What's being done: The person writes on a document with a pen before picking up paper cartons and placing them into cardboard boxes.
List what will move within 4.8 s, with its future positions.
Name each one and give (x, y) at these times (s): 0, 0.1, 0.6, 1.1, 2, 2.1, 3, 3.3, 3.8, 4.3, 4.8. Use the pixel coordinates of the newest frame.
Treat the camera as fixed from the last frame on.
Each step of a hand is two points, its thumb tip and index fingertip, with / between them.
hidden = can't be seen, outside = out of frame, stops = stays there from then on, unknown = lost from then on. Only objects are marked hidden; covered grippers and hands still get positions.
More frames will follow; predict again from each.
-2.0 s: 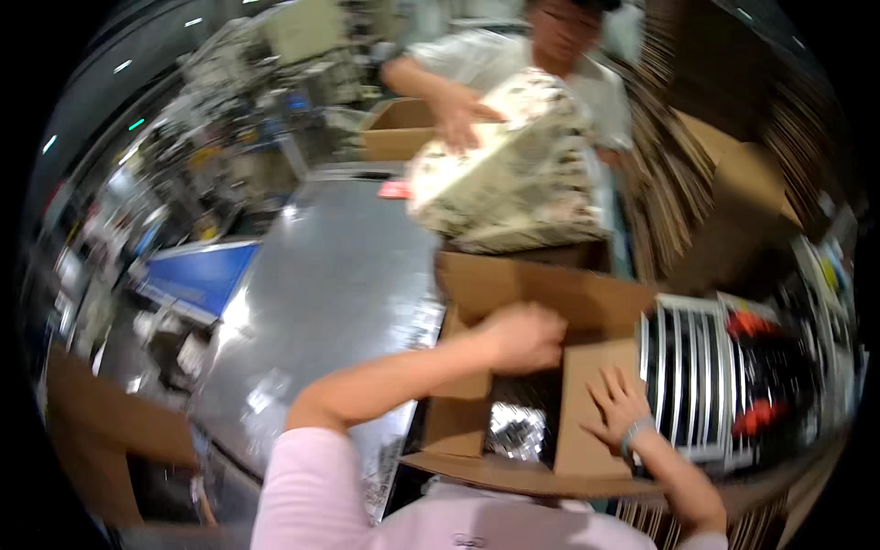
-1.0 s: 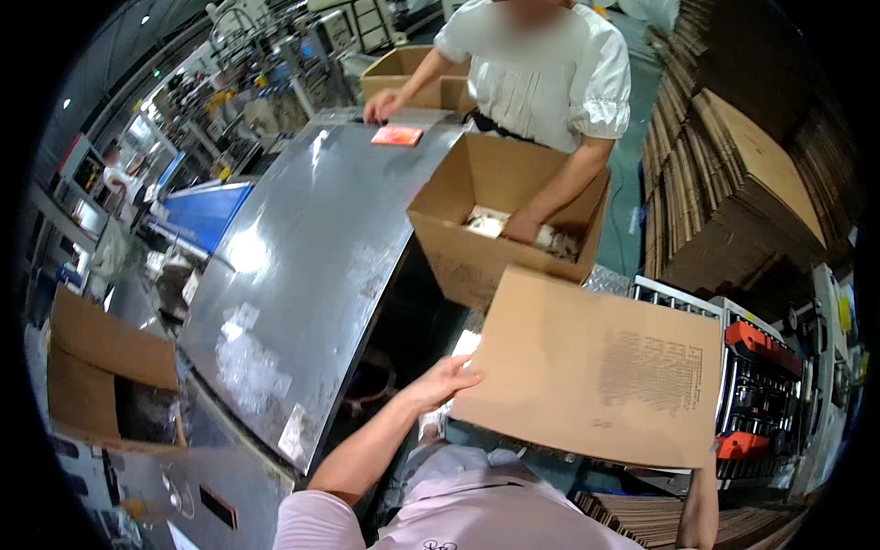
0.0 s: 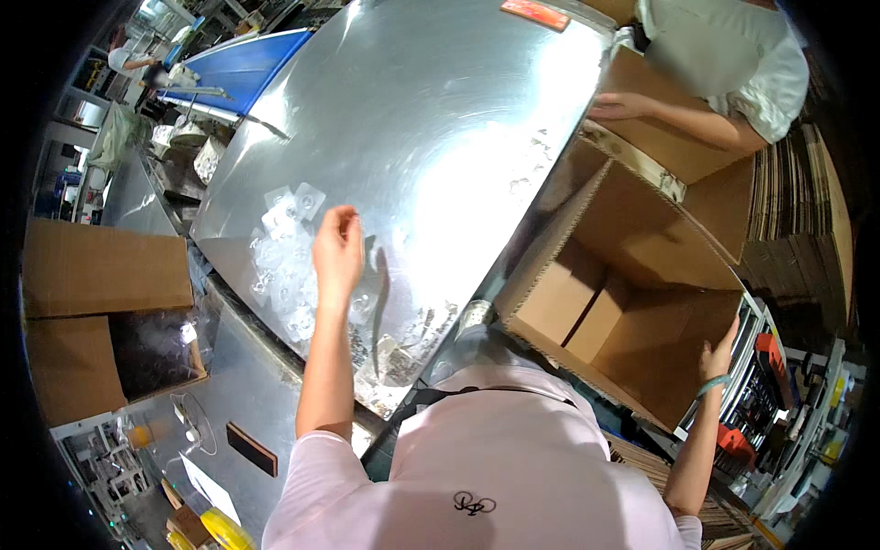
cream floral tissue pack: hidden hidden hidden hidden (315, 106) (315, 106) (315, 106) (315, 106) (319, 76) (457, 81) (651, 342)
left hand: (361, 220)/(357, 211) (374, 243)/(368, 230) (432, 356)/(415, 329) (426, 351)/(412, 324) (424, 352)/(412, 326) (425, 350)/(413, 323) (430, 355)/(414, 326) (428, 354)/(407, 324) (371, 51)/(348, 52) (449, 111)/(459, 46) (584, 333)/(636, 287)
right hand: (710, 341)/(740, 312) (712, 337)/(741, 312) (712, 327)/(740, 304) (710, 320)/(740, 299) (707, 321)/(738, 299) (708, 320)/(738, 299) (711, 322)/(739, 299) (707, 321)/(736, 298) (705, 345)/(736, 315) (692, 332)/(728, 306) (703, 319)/(717, 309)

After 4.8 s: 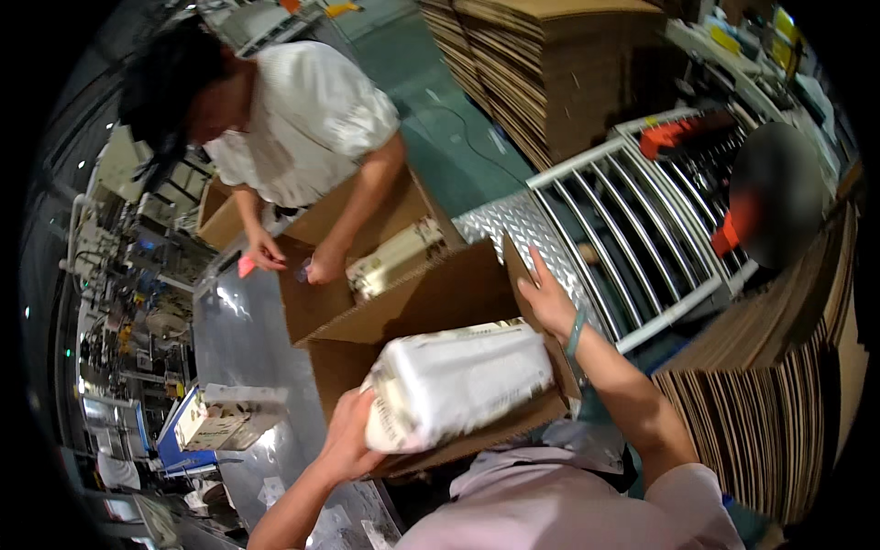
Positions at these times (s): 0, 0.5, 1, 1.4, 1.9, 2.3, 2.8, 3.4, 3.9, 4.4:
brown cardboard box: (440, 355) (472, 363) (509, 314) (489, 337) (464, 305) (443, 369) (464, 359) (464, 334) (455, 359) (455, 359)
cream floral tissue pack: (461, 385) (472, 406) stops
cream floral tissue pack: (227, 417) (227, 417) (226, 410) (249, 395) (400, 401) (458, 353) (449, 380) stops
left hand: (390, 446)/(378, 391) (456, 387)/(457, 356) (218, 393)/(213, 396) (240, 387)/(212, 384) (324, 461)/(294, 423) (454, 379)/(470, 338) (420, 368)/(410, 336) (355, 506)/(332, 499) (334, 527)/(315, 521) (314, 524)/(319, 526)
right hand: (515, 285)/(527, 251) (526, 289)/(523, 257) (576, 259)/(576, 239) (545, 288)/(539, 257) (509, 297)/(509, 260) (512, 302)/(515, 266) (519, 290)/(514, 258) (515, 253)/(517, 210) (416, 336)/(399, 313) (388, 380)/(370, 367)

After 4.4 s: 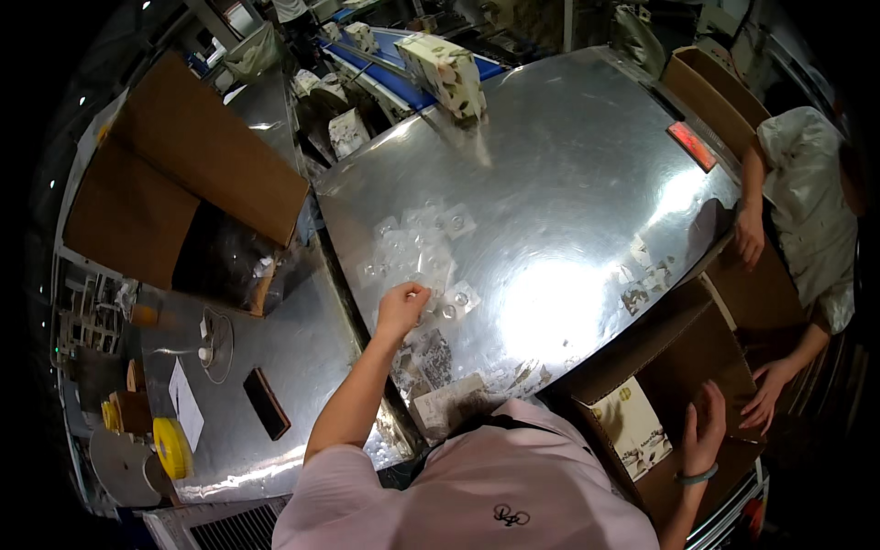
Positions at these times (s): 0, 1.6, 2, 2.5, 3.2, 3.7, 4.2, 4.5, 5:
small clear plastic hooks: (425, 296) (522, 327) (651, 423) (651, 431) hidden hidden hidden hidden hidden
left hand: (431, 288)/(426, 293) (526, 299)/(529, 305) (616, 325)/(621, 320) (565, 314)/(564, 297) (557, 350)/(564, 328) (523, 326)/(525, 303) (497, 327)/(495, 298) (499, 326)/(490, 294) (496, 326)/(485, 291)
right hand: (698, 409)/(707, 387) (609, 426)/(602, 435) (640, 415)/(632, 412) (651, 431)/(652, 433) (631, 448)/(639, 453) (646, 432)/(660, 407) (629, 420)/(640, 406) stops

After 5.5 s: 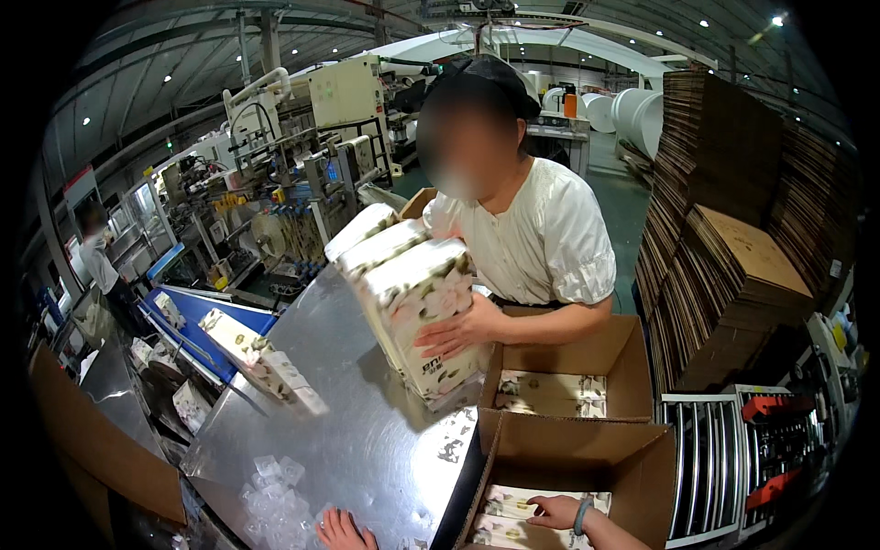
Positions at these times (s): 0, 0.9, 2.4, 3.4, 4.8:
brown cardboard box: (575, 488) (566, 492) (551, 485) (581, 482) (560, 485)
cream floral tissue pack: (254, 357) (338, 407) (556, 472) stops
cream floral tissue pack: (169, 309) (169, 309) (169, 309) (316, 392) (615, 476)
left hand: (362, 529)/(340, 512) (341, 437)/(331, 417) (547, 460)/(545, 442) (386, 425)/(369, 410) (561, 500)/(583, 439)
right hand: (526, 522)/(529, 505) (649, 492)/(672, 460) (650, 486)/(661, 460) (659, 481)/(674, 452) (566, 525)/(577, 494)

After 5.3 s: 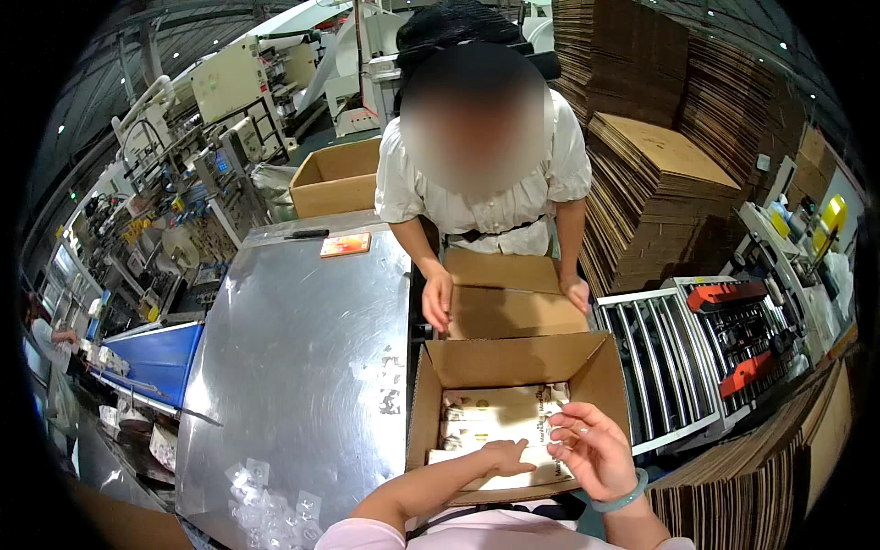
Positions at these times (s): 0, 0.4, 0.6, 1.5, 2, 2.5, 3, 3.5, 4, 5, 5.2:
cream floral tissue pack: (498, 466) (514, 466) (517, 462) (510, 467) stops
cream floral tissue pack: (110, 360) (110, 360) (110, 360) (110, 360) (167, 375) (235, 390) (256, 395) (274, 375) (325, 369) (536, 415) (512, 423)
cream floral tissue pack: hidden hidden hidden (105, 370) (105, 370) (105, 370) (105, 370) (193, 379) (281, 367) (532, 373) (516, 383)
left hand: (537, 468)/(528, 445) (533, 471)/(523, 448) (533, 468)/(522, 446) (525, 461)/(526, 456) (215, 337)/(200, 333) (334, 427)/(322, 407) (316, 414)/(315, 397) (217, 358)/(211, 359) (297, 413)/(277, 364) (526, 387)/(530, 363) (541, 427)/(550, 397)
right hand: (583, 428)/(565, 415) outside unknown

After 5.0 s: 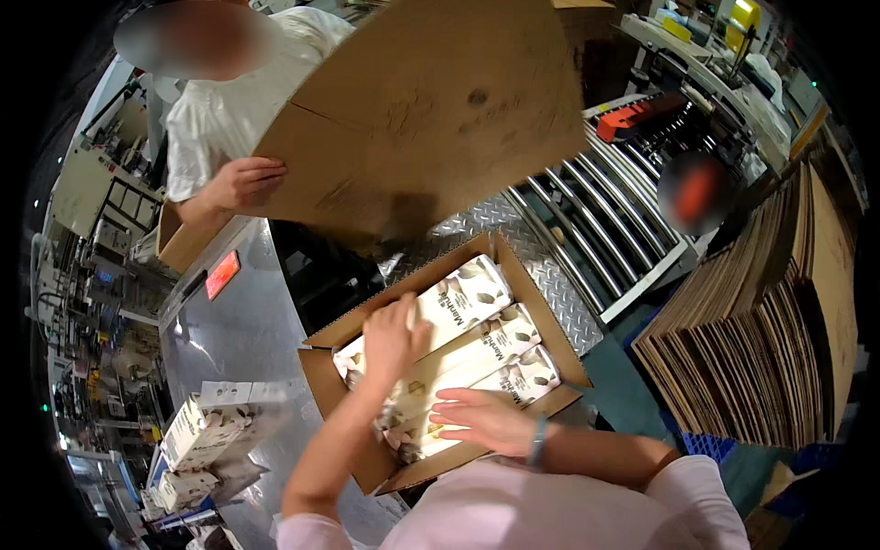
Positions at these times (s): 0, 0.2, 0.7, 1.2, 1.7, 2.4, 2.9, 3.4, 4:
brown cardboard box: (443, 360) (443, 360) (440, 375) (444, 372) (496, 329) (652, 135) (656, 126) (656, 126) hidden
brown cardboard box: hidden hidden hidden hidden (823, 273) (823, 273) (822, 256) (803, 268) (610, 340)
left hand: (432, 331)/(423, 303) (475, 359)/(468, 323) (413, 413)/(387, 385) (401, 403)/(389, 378) (411, 400)/(414, 395) (593, 137)/(574, 139) (478, 323)/(473, 326) (537, 322)/(528, 319) (540, 328)/(461, 283)
right hand: (447, 412)/(438, 400) (520, 378)/(502, 358) (543, 449)/(510, 389) (531, 311)/(530, 306) (532, 254)/(537, 267) (641, 113)/(644, 104) (803, 198)/(806, 210) unknown

